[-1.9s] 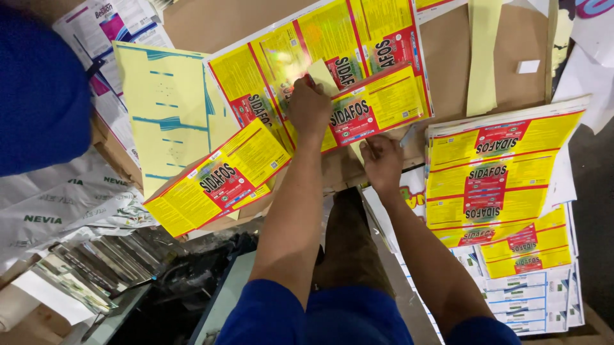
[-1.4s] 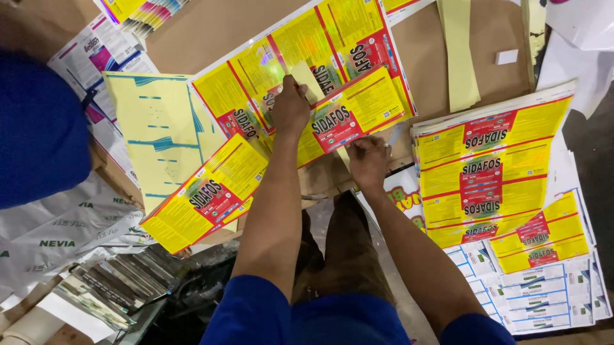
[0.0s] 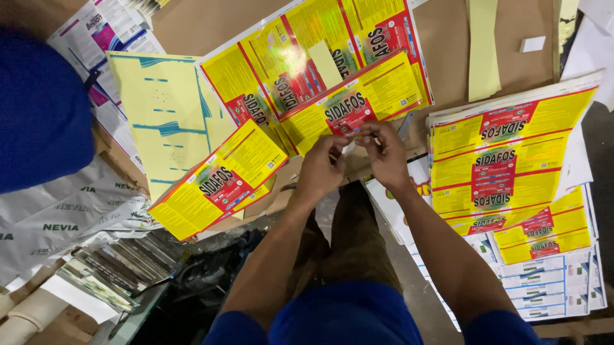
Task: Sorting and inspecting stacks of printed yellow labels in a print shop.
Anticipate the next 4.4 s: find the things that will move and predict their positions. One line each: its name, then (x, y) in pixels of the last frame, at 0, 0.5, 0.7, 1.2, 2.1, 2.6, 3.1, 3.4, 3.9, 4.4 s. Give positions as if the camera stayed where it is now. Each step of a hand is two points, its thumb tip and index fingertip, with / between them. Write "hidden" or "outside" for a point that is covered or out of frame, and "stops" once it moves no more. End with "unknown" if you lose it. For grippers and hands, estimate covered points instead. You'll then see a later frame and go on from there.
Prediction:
left hand: (342, 154)/(343, 140) (344, 147)/(343, 132) (345, 146)/(343, 127) (347, 143)/(340, 124) (349, 142)/(342, 125) (350, 142)/(345, 126) stops
right hand: (365, 140)/(362, 127) (354, 147)/(355, 138) (356, 145)/(357, 136) (355, 144)/(355, 136) (358, 144)/(357, 135) stops

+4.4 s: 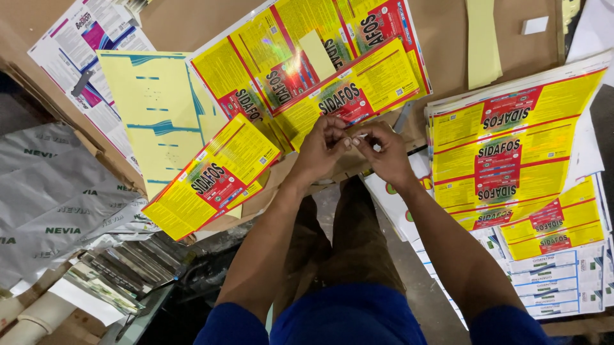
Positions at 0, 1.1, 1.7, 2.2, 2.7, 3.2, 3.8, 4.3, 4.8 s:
pale yellow adhesive paper band: (352, 140) (353, 142) (363, 142) (366, 141) (364, 146) stops
left hand: (347, 143)/(342, 127) (345, 145)/(341, 130) (360, 142)/(354, 128) (362, 153)/(358, 136) (363, 156)/(358, 139) (364, 162)/(361, 145) (358, 154)/(356, 141) stops
right hand: (356, 143)/(356, 135) (355, 147)/(355, 137) (365, 149)/(369, 139) (371, 155)/(375, 144) (367, 162)/(370, 154) (367, 163)/(370, 157) (365, 163)/(367, 156) stops

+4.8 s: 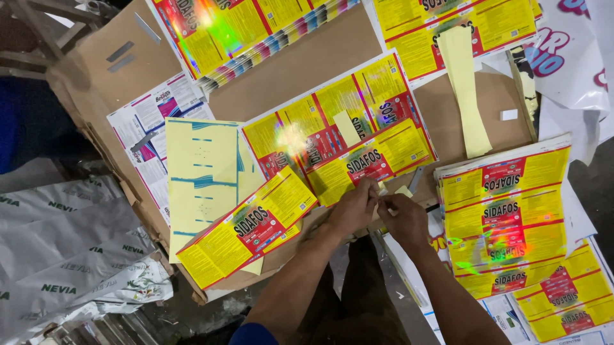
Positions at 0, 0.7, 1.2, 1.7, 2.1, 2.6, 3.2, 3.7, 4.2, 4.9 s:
left hand: (376, 198)/(374, 186) (372, 197)/(367, 187) (366, 195)/(362, 184) (368, 195)/(362, 187) (363, 199)/(365, 202) (363, 209)/(371, 209) (370, 215)/(371, 208) (371, 214)/(370, 208) (371, 194)/(374, 198) (367, 200)/(369, 201)

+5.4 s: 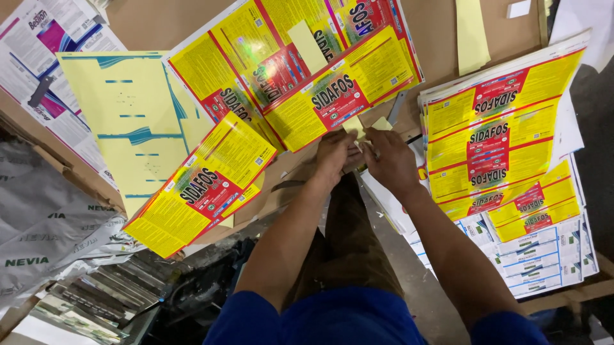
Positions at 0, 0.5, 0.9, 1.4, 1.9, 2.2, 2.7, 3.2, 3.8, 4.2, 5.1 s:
stack of yellow SIDAFOS labels: (339, 94) (339, 94) (339, 94) (339, 94) (339, 94) (339, 94) (339, 94) (339, 94) (340, 81) (337, 85) (338, 97)
pale yellow adhesive paper band: (353, 127) (353, 129) (355, 134) (353, 139) (353, 139) (353, 139) (353, 139) (353, 139) (350, 114) (349, 115) (314, 61)
left hand: (354, 132)/(355, 134) (353, 135)/(355, 133) (351, 137)/(356, 137) (341, 161)/(331, 151) (311, 137)/(280, 91) (301, 137)/(280, 88) (297, 137)/(283, 89) (326, 150)/(280, 87) (372, 11)/(354, 23) (368, 7)/(347, 33) (341, 120)/(328, 99)
right hand: (363, 146)/(368, 132) (365, 142)/(364, 140) (418, 112)/(421, 106) (385, 107)/(376, 56) (383, 102)/(339, 51) (380, 89)/(341, 50) (384, 103)/(342, 51) (397, 90)/(388, 21) (363, 112)/(366, 86) (362, 113)/(365, 75) (311, 52)/(308, 40)

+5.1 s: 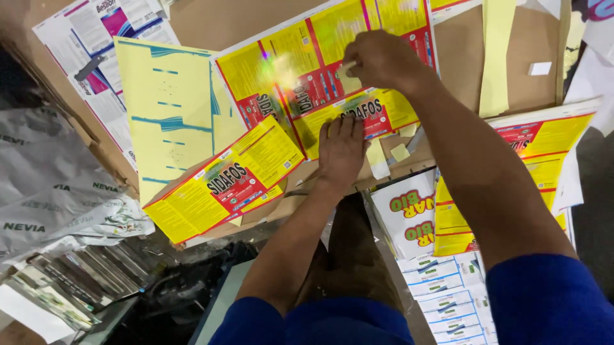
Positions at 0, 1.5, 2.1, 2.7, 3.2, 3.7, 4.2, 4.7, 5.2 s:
pale yellow adhesive paper band: (350, 80) (366, 106) (367, 110) (368, 114) (369, 117) (364, 117) stops
long pale yellow paper strip: hidden hidden hidden hidden hidden (507, 35) (518, 38) (368, 104) (366, 87)
left hand: (365, 139)/(357, 117) (351, 144)/(356, 118) (355, 139)/(355, 123) (356, 132)/(353, 124) (360, 133)/(359, 116) (367, 140)/(371, 111) (372, 147)/(367, 119) (363, 144)/(362, 106) (362, 188)/(361, 161)
right hand: (352, 72)/(351, 60) (385, 146)/(375, 138) (377, 130)/(372, 124) (366, 126)/(372, 121) (367, 119)/(380, 114) (506, 82)/(533, 73) (503, 70)/(516, 66) (385, 131)/(393, 124) (377, 136)/(380, 128)

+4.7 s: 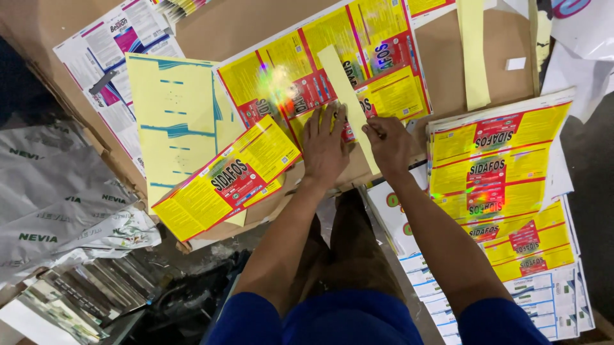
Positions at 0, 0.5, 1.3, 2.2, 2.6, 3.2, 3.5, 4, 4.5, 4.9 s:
stack of yellow SIDAFOS labels: (229, 179) (229, 179) (200, 204) (192, 205) (192, 199) (197, 190) (194, 197) (198, 225) (186, 272) (188, 306)
long pale yellow paper strip: (349, 107) (347, 90) (342, 113) stops
left hand: (344, 142)/(341, 106) (342, 181)/(340, 155) (158, 232)/(148, 230) (212, 205)/(200, 199) (224, 196)/(204, 192) (209, 199)/(213, 198) (211, 200)/(213, 198) (184, 219)/(204, 212) (136, 274)/(156, 253) (120, 327)/(141, 293)
right hand: (364, 129)/(370, 122) (355, 133)/(358, 126) (247, 180)/(254, 163) (251, 187)/(250, 166) (256, 198)/(243, 178) (233, 221)/(209, 207) (219, 234)/(214, 198) (233, 205)/(237, 182) (188, 288)/(172, 257) (228, 291)/(223, 257)

